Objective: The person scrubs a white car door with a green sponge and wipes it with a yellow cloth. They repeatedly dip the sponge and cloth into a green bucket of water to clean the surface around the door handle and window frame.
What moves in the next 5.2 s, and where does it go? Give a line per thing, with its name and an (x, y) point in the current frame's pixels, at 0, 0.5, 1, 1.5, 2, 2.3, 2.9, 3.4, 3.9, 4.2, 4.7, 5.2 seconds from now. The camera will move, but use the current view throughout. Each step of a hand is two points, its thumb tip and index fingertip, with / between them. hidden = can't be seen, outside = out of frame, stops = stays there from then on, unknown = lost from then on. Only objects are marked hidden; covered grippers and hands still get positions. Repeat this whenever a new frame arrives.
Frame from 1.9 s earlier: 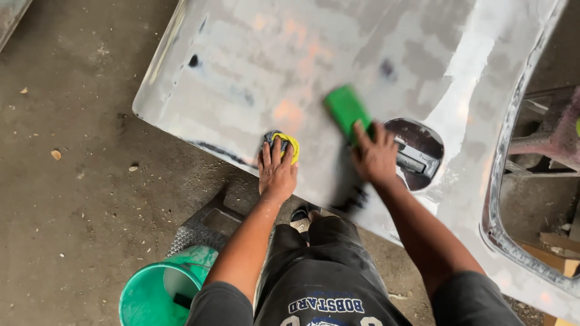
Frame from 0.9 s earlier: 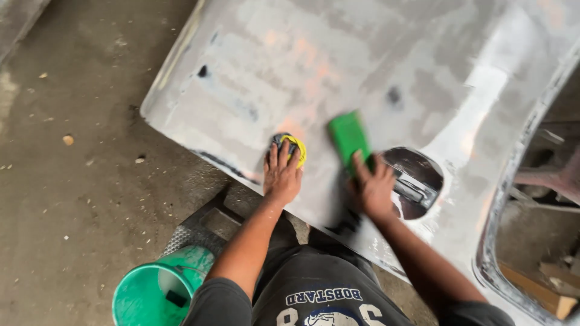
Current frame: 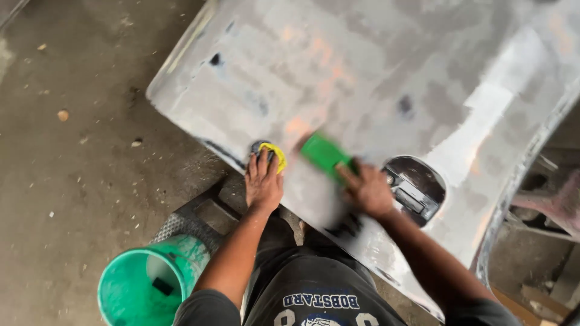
green sanding sponge block: (333, 163) (289, 152) (183, 240) (135, 271) (143, 259) (138, 268) (131, 267) (143, 268) (149, 277) (152, 284) (162, 277) (210, 177)
yellow and grey cloth: (268, 157) (217, 200) outside outside outside outside (5, 318) outside outside outside outside outside
left hand: (281, 173)/(274, 154) (260, 168)/(261, 167) (163, 254)/(171, 249) (135, 271)/(140, 265) (141, 265)/(149, 255) (133, 269)/(137, 266) (123, 270)/(125, 264) (128, 271)/(135, 260) (137, 281)/(140, 267) (138, 287)/(144, 273) (148, 275)/(150, 261) (208, 177)/(205, 159)
right hand: (346, 193)/(339, 166) (293, 175)/(293, 149) (190, 248)/(189, 231) (139, 273)/(139, 265) (148, 247)/(157, 256) (150, 226)/(154, 226) (176, 214)/(172, 212) (54, 274)/(55, 278) (119, 253)/(132, 245) (91, 283)/(96, 286) (158, 257)/(153, 246) (246, 139)/(244, 131)

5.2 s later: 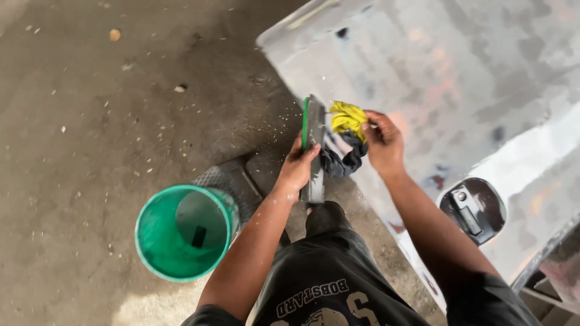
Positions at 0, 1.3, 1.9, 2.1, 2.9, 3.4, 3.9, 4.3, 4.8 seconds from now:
green sanding sponge block: (313, 148) (333, 129) (267, 88) (246, 76) (283, 76) (257, 54) (272, 58) (288, 82) (282, 89)
yellow and grey cloth: (345, 134) (548, 97) outside outside (444, 50) (446, 45) (429, 19) (406, 27) outside
left hand: (317, 146)/(309, 128) (344, 128)/(328, 111) (278, 86)/(261, 71) (254, 76)/(240, 63) (291, 91)/(291, 66) (270, 62)/(261, 39) (286, 76)/(284, 50) (283, 102)/(302, 82) (270, 107)/(295, 94)
right hand: (364, 125)/(364, 117) (474, 143)/(501, 130) (332, 67)/(353, 49) (282, 79)/(287, 65) (410, 131)/(429, 123) (408, 130)/(427, 120) (385, 124)/(403, 111) (375, 120)/(402, 116) (358, 108)/(384, 107)

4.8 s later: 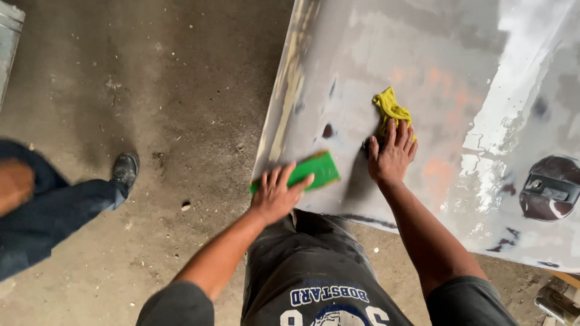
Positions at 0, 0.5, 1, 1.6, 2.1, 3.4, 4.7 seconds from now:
green sanding sponge block: (297, 177) (301, 170) (324, 98) (336, 91) (323, 60) (325, 27) (330, 35)
yellow and grey cloth: (390, 115) (390, 121) (399, 146) (364, 179) (367, 163) (370, 159) (363, 159)
left hand: (299, 197)/(313, 176) (302, 192)/(316, 171) (323, 122)/(335, 93) (326, 118)/(347, 98) (312, 85)/(331, 55) (318, 55)/(333, 23) (323, 64)/(344, 37)
right hand: (372, 138)/(394, 118) (369, 143)/(391, 126) (377, 161)/(400, 150) (338, 181)/(363, 184) (349, 168)/(369, 167) (350, 164)/(371, 164) (344, 163)/(365, 163)

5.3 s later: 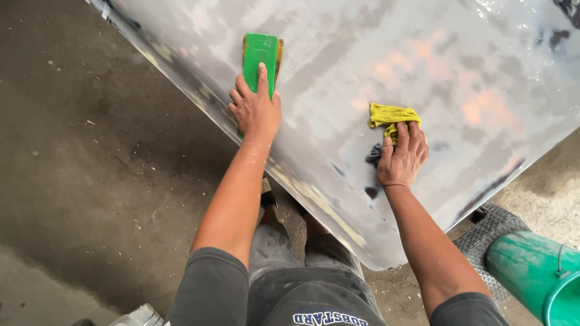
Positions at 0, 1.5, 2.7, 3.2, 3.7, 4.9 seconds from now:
green sanding sponge block: (259, 80) (308, 182) (450, 300) outside (460, 310) (347, 172)
yellow and grey cloth: (392, 123) (350, 172) (490, 302) (456, 268) (476, 299) (404, 152)
left hand: (278, 99)/(268, 69) (315, 203)/(312, 173) (451, 293)/(456, 294) outside/(486, 314) (465, 309)/(456, 291) (350, 164)/(336, 155)
right hand: (386, 140)/(398, 124) (342, 195)/(351, 182) (506, 304)/(506, 301) (454, 280)/(457, 274) (490, 311)/(489, 305) (466, 135)/(465, 130)

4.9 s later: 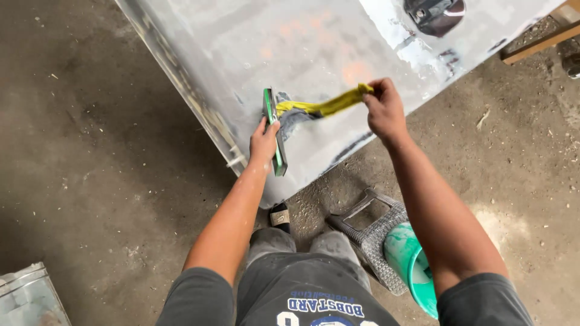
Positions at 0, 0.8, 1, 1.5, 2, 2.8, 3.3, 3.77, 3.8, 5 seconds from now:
green sanding sponge block: (275, 132) (279, 123) (275, 122) (297, 113) (392, 88) (344, 106) (379, 75) (410, 62) (397, 59) (334, 36)
yellow and grey cloth: (317, 107) (303, 75) (370, 27) (394, 44) (422, 34) (458, 7) (462, 11) (454, 13) (455, 12) (445, 16)
left hand: (276, 123)/(267, 117) (293, 126)/(270, 113) (294, 128)/(271, 115) (312, 117)/(289, 102) (390, 103)/(386, 76) (358, 100)/(338, 108) (391, 88)/(378, 65) (415, 75)/(410, 50) (406, 73)/(400, 50) (352, 39)/(334, 24)
right hand: (365, 94)/(364, 91) (311, 106)/(292, 86) (365, 56)/(356, 34) (401, 73)/(388, 51) (418, 62)/(414, 40) (470, 34)/(461, 14) (464, 40)/(461, 19) (459, 47)/(453, 26) (459, 47)/(453, 26) (453, 36)/(447, 15)

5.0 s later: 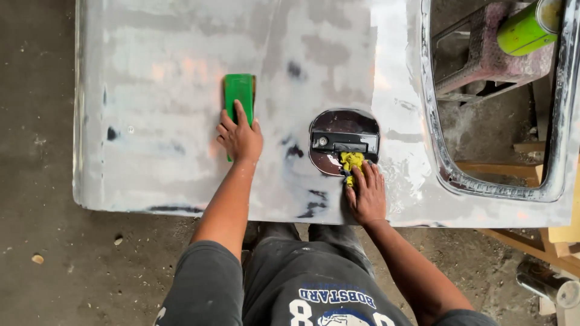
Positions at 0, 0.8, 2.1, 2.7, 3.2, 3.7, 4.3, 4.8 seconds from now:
green sanding sponge block: (239, 113) (302, 169) (244, 91) (285, 74) (273, 55) (323, 41) (286, 36) (309, 26)
yellow and grey cloth: (353, 166) (352, 170) (410, 144) (409, 82) stops
left hand: (260, 126)/(244, 103) (298, 180)/(308, 157) (270, 99)/(249, 79) (301, 82)/(280, 65) (290, 62)/(268, 47) (331, 60)/(323, 33) (302, 43)/(281, 27) (331, 41)/(319, 20)
right hand: (348, 187)/(355, 166) (346, 190)/(353, 168) (402, 154)/(426, 139) (399, 98)/(416, 72) (401, 96)/(417, 73) (401, 96)/(418, 75) stops

